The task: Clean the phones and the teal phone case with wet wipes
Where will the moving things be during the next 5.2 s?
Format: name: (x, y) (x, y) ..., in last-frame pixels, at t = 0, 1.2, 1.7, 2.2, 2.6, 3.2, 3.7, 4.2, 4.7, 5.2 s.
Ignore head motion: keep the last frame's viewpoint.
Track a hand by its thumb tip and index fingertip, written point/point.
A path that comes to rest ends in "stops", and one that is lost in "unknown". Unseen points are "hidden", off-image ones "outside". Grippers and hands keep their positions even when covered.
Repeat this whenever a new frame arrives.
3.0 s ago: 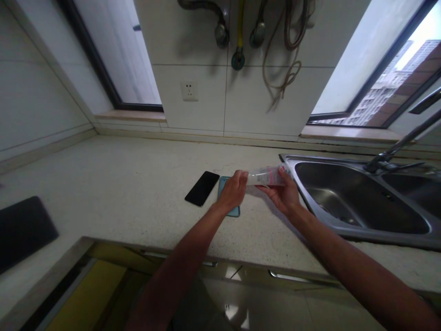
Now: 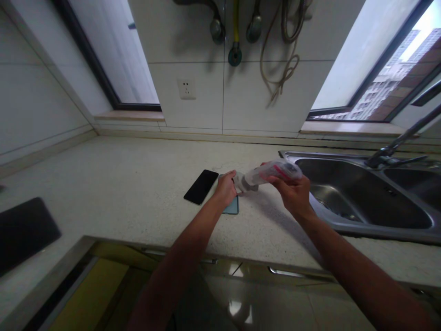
white and pink tube: (273, 172) (269, 172) (282, 166) (288, 169) stops
white wet wipe: hidden (240, 188) (241, 189) (235, 181) (244, 187) (256, 186) (255, 189) (251, 178) (240, 179) (239, 201)
teal phone case: (232, 204) (232, 204) (232, 204) (232, 204) (232, 204) (229, 197) (241, 199) (239, 199) (243, 210) (231, 194)
right hand: (267, 178)/(271, 167) (261, 175)/(265, 164) (276, 165)/(281, 163) (282, 165)/(294, 158) (256, 178)/(253, 174) (252, 182)/(256, 183) (255, 177)/(257, 181) (262, 174)/(256, 174) (237, 200)/(227, 194) (242, 218)/(240, 220)

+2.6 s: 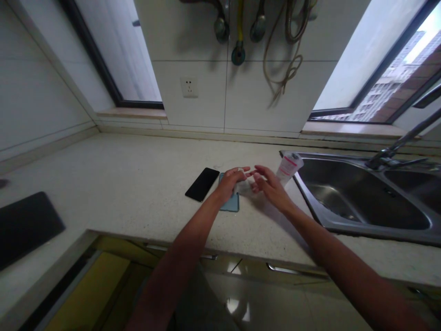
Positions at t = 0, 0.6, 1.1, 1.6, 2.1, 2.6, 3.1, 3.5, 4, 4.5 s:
white wet wipe: (245, 185) (257, 185) (256, 187) (252, 177) (241, 177) (239, 198) (239, 182) (242, 178) (236, 197) (231, 204)
teal phone case: (231, 200) (230, 193) (242, 195) (240, 196) (243, 206) (231, 191) (241, 198) (243, 206) (235, 192) (234, 191)
left hand: (246, 177)/(249, 172) (230, 178)/(222, 177) (235, 174)/(232, 182) (233, 167)/(240, 174) (230, 167)/(243, 171) (222, 163)/(232, 166) (229, 167)/(240, 170) (233, 169)/(246, 172) (225, 166)/(237, 168) (224, 166)/(234, 169)
right hand: (257, 177)/(254, 173) (252, 180)/(256, 181) (255, 176)/(258, 180) (263, 172)/(257, 172) (238, 197)/(228, 192) (242, 215)/(240, 217) (237, 199)/(238, 182) (233, 201)/(226, 183) (239, 212)/(229, 208) (236, 213)/(232, 219)

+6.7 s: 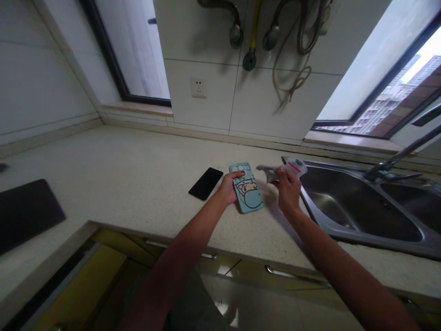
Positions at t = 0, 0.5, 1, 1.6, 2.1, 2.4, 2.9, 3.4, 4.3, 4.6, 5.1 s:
white wet wipe: (269, 174) (246, 175) (236, 193) (249, 177) (244, 173) (239, 188) (242, 197) (231, 196) (249, 178) (246, 183) (241, 192)
teal phone case: (246, 188) (253, 203) (239, 183) (247, 194) (253, 203) (243, 185) (237, 185) (237, 185) (247, 196) (249, 201) (253, 207)
left hand: (244, 176)/(250, 172) (240, 168)/(263, 176) (221, 164)/(244, 169) (235, 166)/(253, 169) (238, 168)/(258, 176) (226, 166)/(248, 172) (218, 168)/(237, 167) (215, 169)/(234, 167) (238, 170)/(253, 173) (242, 170)/(258, 182) (241, 171)/(267, 188)
right hand: (278, 168)/(271, 176) (248, 188)/(242, 175) (242, 213)/(231, 202) (248, 192)/(245, 175) (242, 200)/(238, 177) (241, 214)/(229, 200) (250, 207)/(241, 203) (242, 220)/(229, 209) (250, 188)/(247, 173) (249, 189)/(243, 177) (252, 186)/(245, 177)

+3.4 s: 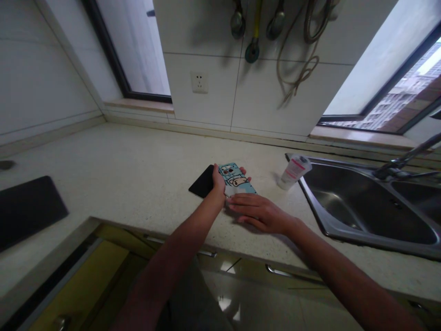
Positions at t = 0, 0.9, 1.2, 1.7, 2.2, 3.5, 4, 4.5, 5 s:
white wet wipe: (231, 194) (250, 176) (247, 181) (241, 190) (233, 202) hidden hidden (266, 184) (263, 177)
teal phone case: (236, 183) (246, 194) (249, 200) (253, 206) (241, 183) (251, 198) (253, 200) (248, 197) (248, 197)
white smartphone with black screen: (203, 182) (203, 182) (203, 182) (203, 182) (203, 182) (203, 182) (211, 176) (215, 179) (238, 193)
left hand: (216, 166)/(235, 164) (239, 167)/(254, 170) (243, 167)/(259, 180) (241, 168)/(268, 186) (227, 163)/(244, 171) (246, 177)/(245, 174) (220, 179)/(206, 174) (223, 165)/(221, 171) (225, 165)/(248, 178)
right hand: (241, 219)/(228, 207) (251, 186)/(248, 170) (250, 187)/(244, 174) (253, 184)/(246, 175) (240, 220)/(232, 219) (258, 184)/(271, 197) (254, 185)/(266, 198) (265, 172)/(267, 187) (262, 173)/(262, 167)

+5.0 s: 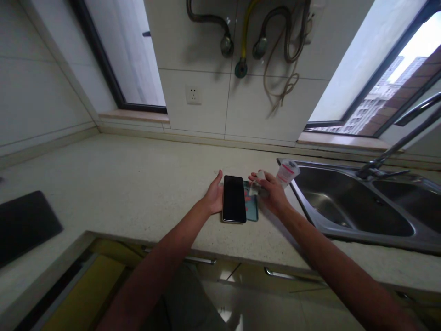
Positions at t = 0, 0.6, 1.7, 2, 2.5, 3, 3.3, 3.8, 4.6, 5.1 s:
white wet wipe: (257, 182) (231, 196) (235, 187) (227, 186) (220, 213) (242, 185) (240, 186) (241, 178) (239, 185) (234, 181)
white smartphone with black screen: (234, 199) (229, 190) (235, 207) (237, 205) (223, 187) (222, 191) (227, 198) (232, 207) (225, 196) (229, 195)
left hand: (221, 172)/(243, 184) (212, 172)/(238, 176) (226, 174)/(248, 182) (217, 173)/(241, 180) (207, 169)/(229, 173) (224, 172)/(227, 181) (238, 183)/(237, 187) (248, 196)/(246, 192) (235, 180)/(224, 173) (230, 182)/(230, 177)
right hand: (256, 179)/(256, 172) (226, 227)/(213, 208) (234, 191)/(232, 179) (231, 200)/(224, 191) (227, 221)/(222, 222) (244, 189)/(241, 190) (242, 184)/(241, 186) (247, 177)/(242, 178) (231, 195)/(230, 189) (235, 195)/(229, 183)

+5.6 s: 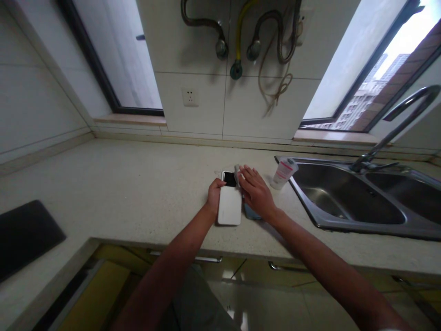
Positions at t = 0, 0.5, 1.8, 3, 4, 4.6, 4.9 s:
white wet wipe: (238, 175) (231, 190) (237, 187) hidden (218, 176) (234, 198) (222, 199)
white smartphone with black screen: (230, 199) (227, 197) (225, 194) (222, 191) (226, 199) (222, 191) (219, 188)
left hand: (225, 182)/(238, 180) (218, 169)/(238, 170) (210, 170)/(229, 169) (206, 168)/(226, 167) (213, 170)/(228, 170) (209, 173)/(221, 173) (208, 170)/(220, 175)
right hand: (244, 188)/(232, 174) (236, 198)/(228, 191) (236, 192)/(240, 199) (392, 165)/(359, 140) (223, 180)/(216, 178) (239, 204)/(233, 204) (224, 212)/(221, 206)

